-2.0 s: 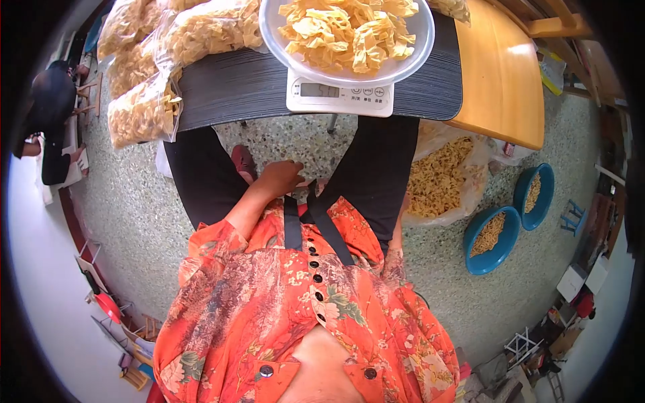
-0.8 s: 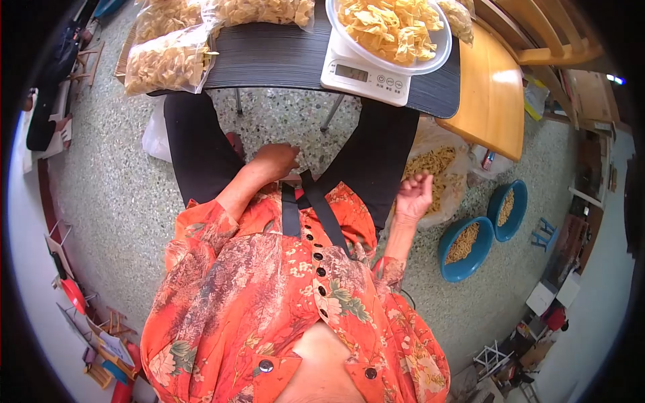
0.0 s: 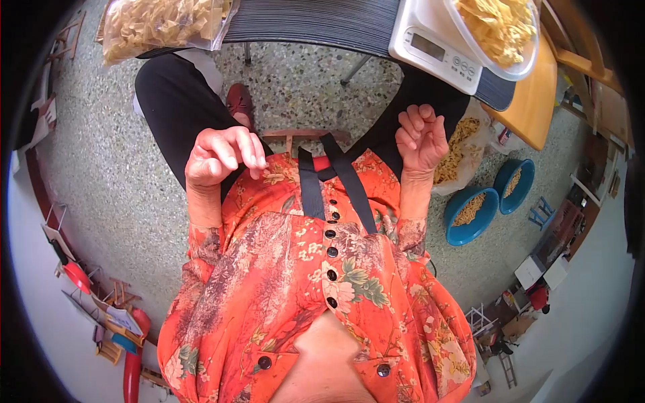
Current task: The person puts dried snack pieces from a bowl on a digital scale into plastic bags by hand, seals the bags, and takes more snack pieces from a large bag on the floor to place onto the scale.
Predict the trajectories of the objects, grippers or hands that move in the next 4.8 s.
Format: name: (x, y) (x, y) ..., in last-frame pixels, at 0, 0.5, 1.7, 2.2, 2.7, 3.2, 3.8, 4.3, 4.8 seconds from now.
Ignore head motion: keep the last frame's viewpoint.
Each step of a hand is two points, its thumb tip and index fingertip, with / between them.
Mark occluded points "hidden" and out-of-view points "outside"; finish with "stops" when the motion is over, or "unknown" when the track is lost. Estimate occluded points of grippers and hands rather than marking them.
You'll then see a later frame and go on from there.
filled clear snack bag: (164, 24) (164, 24) (164, 24) (157, 2) (148, 6) (151, 7) outside stops
left hand: (211, 169)/(230, 168) (199, 175)/(213, 182) (134, 88)/(139, 84) (87, 58)/(114, 24) (96, 43)/(102, 30) (89, 52)/(102, 34) (254, 99)/(278, 97) (116, 117)/(120, 119) (181, 108)/(184, 109)
right hand: (444, 118)/(427, 114) (439, 110)/(423, 104) (393, 94)/(381, 87) (199, 36)/outside (189, 35)/outside (203, 38)/outside (377, 145)/(386, 143) (408, 132)/(396, 110) (461, 141)/(442, 115)

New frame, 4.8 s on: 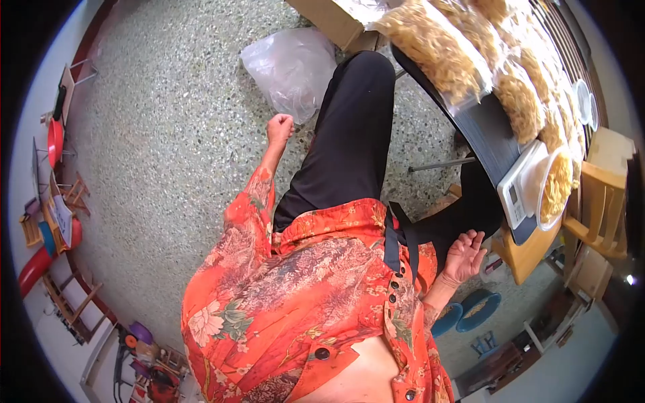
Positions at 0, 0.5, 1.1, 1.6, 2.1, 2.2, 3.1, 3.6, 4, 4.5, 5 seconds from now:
empty clear zip bag: hidden hidden hidden hidden hidden hidden (438, 193) (443, 209) (438, 229) (441, 212) (428, 206)
left hand: (290, 114)/(290, 116) (292, 88)/(288, 88) (298, 83)/(294, 88) (293, 84)/(284, 78) (286, 86)/(286, 86) (283, 84)/(283, 85) (410, 201)/(423, 200) (439, 217)/(453, 221) (434, 221)/(451, 224) (424, 239)/(440, 235) (411, 232)/(426, 227)
right hand: (486, 251)/(483, 231) (490, 242)/(484, 221) (489, 243)/(484, 223) (487, 244)/(483, 225) (486, 242)/(483, 224) (485, 243)/(482, 224) (412, 213)/(445, 196) (431, 213)/(440, 221) (432, 224)/(440, 226) (440, 227)/(429, 228) (438, 212)/(438, 211)

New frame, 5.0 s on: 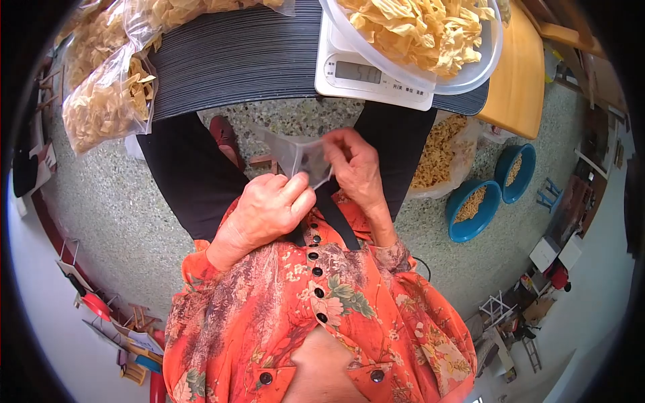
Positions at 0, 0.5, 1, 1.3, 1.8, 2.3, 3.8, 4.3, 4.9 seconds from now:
empty clear zip bag: (300, 158) (293, 164) (303, 169) (306, 171) (305, 184) (300, 177) (314, 195) (293, 216) (128, 127)
left hand: (299, 204)/(308, 189) (297, 201)/(301, 189) (296, 206)/(295, 203) (287, 206)/(298, 206) (278, 205)/(286, 207) (281, 197)/(284, 197) (295, 214)/(301, 215) (279, 229)/(291, 233) (148, 204)/(119, 211)
right hand: (325, 147)/(326, 145) (324, 145)/(322, 140) (329, 144)/(331, 142) (331, 161)/(340, 141) (328, 199)/(344, 184) (338, 197)/(344, 195) (334, 166)/(338, 163) (307, 183)/(312, 170) (490, 56)/(499, 31)

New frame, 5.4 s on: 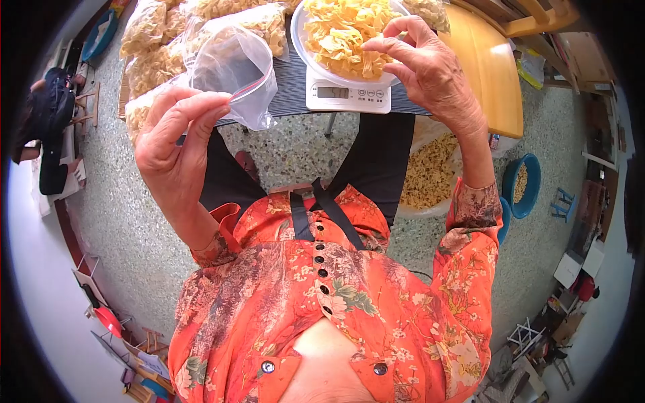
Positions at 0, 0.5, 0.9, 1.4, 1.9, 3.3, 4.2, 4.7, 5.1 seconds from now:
empty clear zip bag: (235, 74) (235, 71) (233, 74) (233, 77) hidden (228, 78) (221, 81) stops
clump of dried yellow snack pieces: (371, 62) (376, 63) (380, 64) (385, 42) (396, 23) (326, 45) outside (370, 12) (352, 33)
right hand: (390, 64)/(369, 45) (391, 68)/(377, 52) (389, 54)/(390, 47) (396, 33)/(397, 26) (398, 12)/(403, 13) (332, 60)/(332, 35) (396, 2)/outside (391, 13)/outside (346, 27)/(365, 1)

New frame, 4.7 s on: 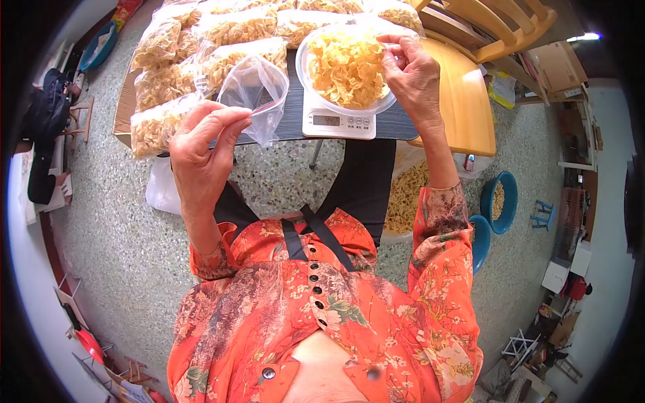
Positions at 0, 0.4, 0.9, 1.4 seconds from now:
clump of dried yellow snack pieces: (373, 54) (361, 68) (355, 75) (347, 72)
right hand: (384, 54)/(382, 42) (349, 65)/(364, 44) (346, 77)/(358, 54) (353, 77)/(352, 60)

